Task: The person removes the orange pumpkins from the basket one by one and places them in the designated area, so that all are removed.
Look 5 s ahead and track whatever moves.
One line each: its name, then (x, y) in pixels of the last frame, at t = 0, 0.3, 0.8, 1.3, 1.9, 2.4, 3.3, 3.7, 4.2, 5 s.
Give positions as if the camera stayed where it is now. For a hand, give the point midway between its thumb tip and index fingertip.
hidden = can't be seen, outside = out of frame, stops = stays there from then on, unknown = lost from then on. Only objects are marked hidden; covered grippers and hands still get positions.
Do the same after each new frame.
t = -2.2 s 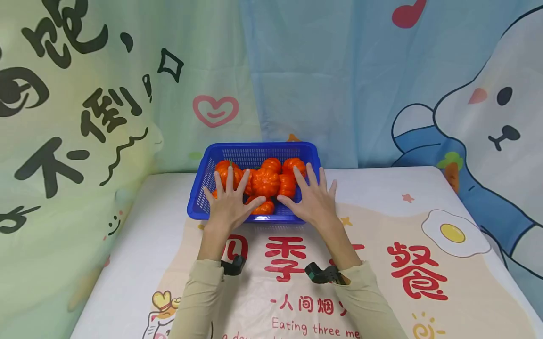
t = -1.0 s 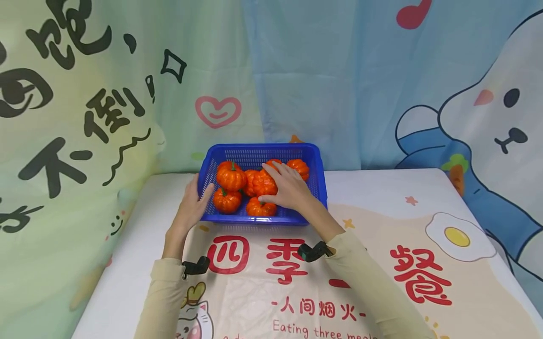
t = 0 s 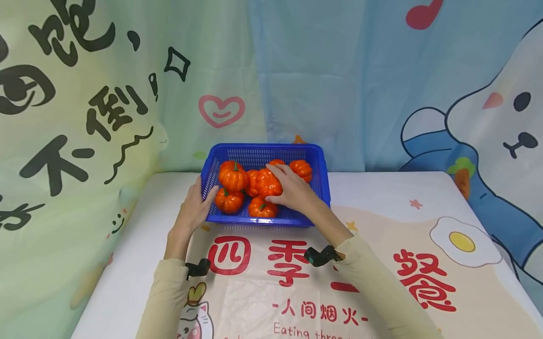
small orange pumpkin: (269, 184) (279, 186) (308, 192) (329, 196) (340, 197) (355, 194) (356, 186) (344, 182) stops
right hand: (273, 181) (283, 184) (311, 190) (332, 195) (341, 194) (359, 193) (362, 181) (349, 183) stops

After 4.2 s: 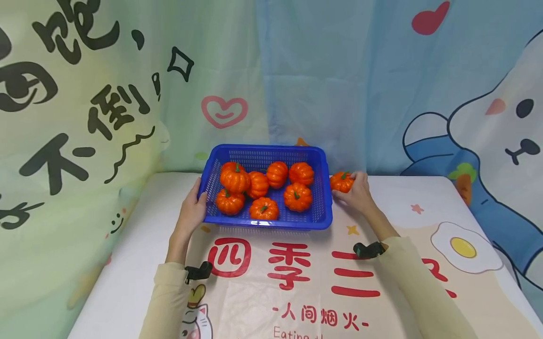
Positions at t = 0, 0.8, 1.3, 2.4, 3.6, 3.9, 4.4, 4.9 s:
small orange pumpkin: (301, 174) (301, 174) (301, 174) (301, 174) (298, 173) (299, 169) (322, 194) (373, 183)
right hand: (348, 183) (349, 184) (352, 180) (310, 181) (301, 172) (303, 166) (330, 193) (381, 184)

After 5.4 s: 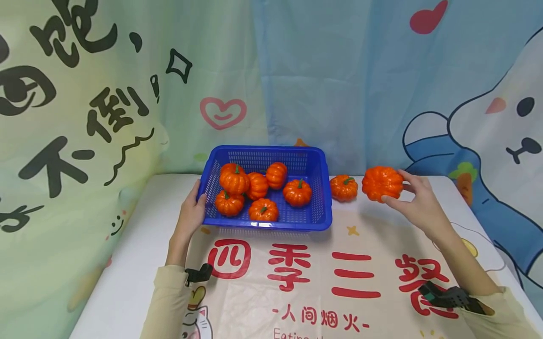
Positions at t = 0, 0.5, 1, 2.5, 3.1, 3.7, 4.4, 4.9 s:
small orange pumpkin: (383, 184) (392, 181) (394, 182) (384, 190) (378, 190) stops
right hand: (394, 183) (401, 182) (402, 182) (390, 188) (382, 188) (382, 188) (382, 189) (373, 173)

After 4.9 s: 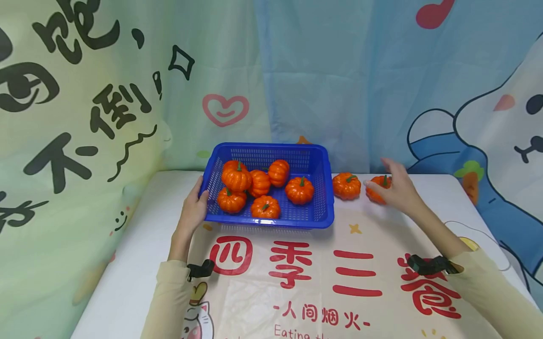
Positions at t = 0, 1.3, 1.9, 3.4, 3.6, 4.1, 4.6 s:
small orange pumpkin: (237, 177) (237, 177) (234, 176) (252, 187) (269, 199) (303, 203) (354, 192)
right hand: (377, 171) (273, 182) (244, 173) (262, 185) (278, 194) (311, 200) (359, 189)

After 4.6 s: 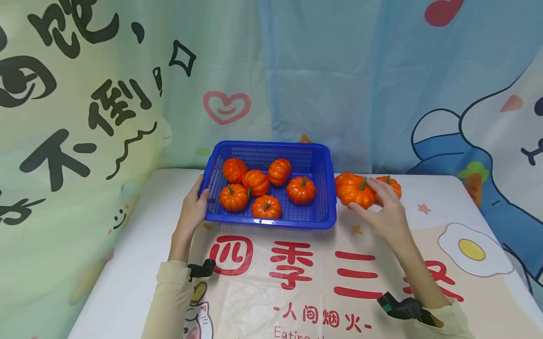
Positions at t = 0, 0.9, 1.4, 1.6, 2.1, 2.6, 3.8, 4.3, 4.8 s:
small orange pumpkin: (357, 193) (421, 195) stops
right hand: (362, 190) (424, 188) (425, 192) (425, 192) (429, 192) (428, 192) (369, 205) (342, 217) (325, 228)

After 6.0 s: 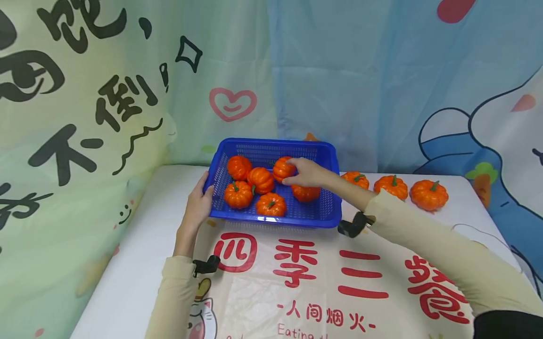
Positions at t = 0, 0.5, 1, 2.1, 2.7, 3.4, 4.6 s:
small orange pumpkin: (284, 169) (283, 171) (284, 171) (291, 181) (312, 206) (375, 210) (356, 214)
right hand: (292, 173) (285, 159) (287, 164) (299, 176) (320, 200) (386, 208) (362, 214)

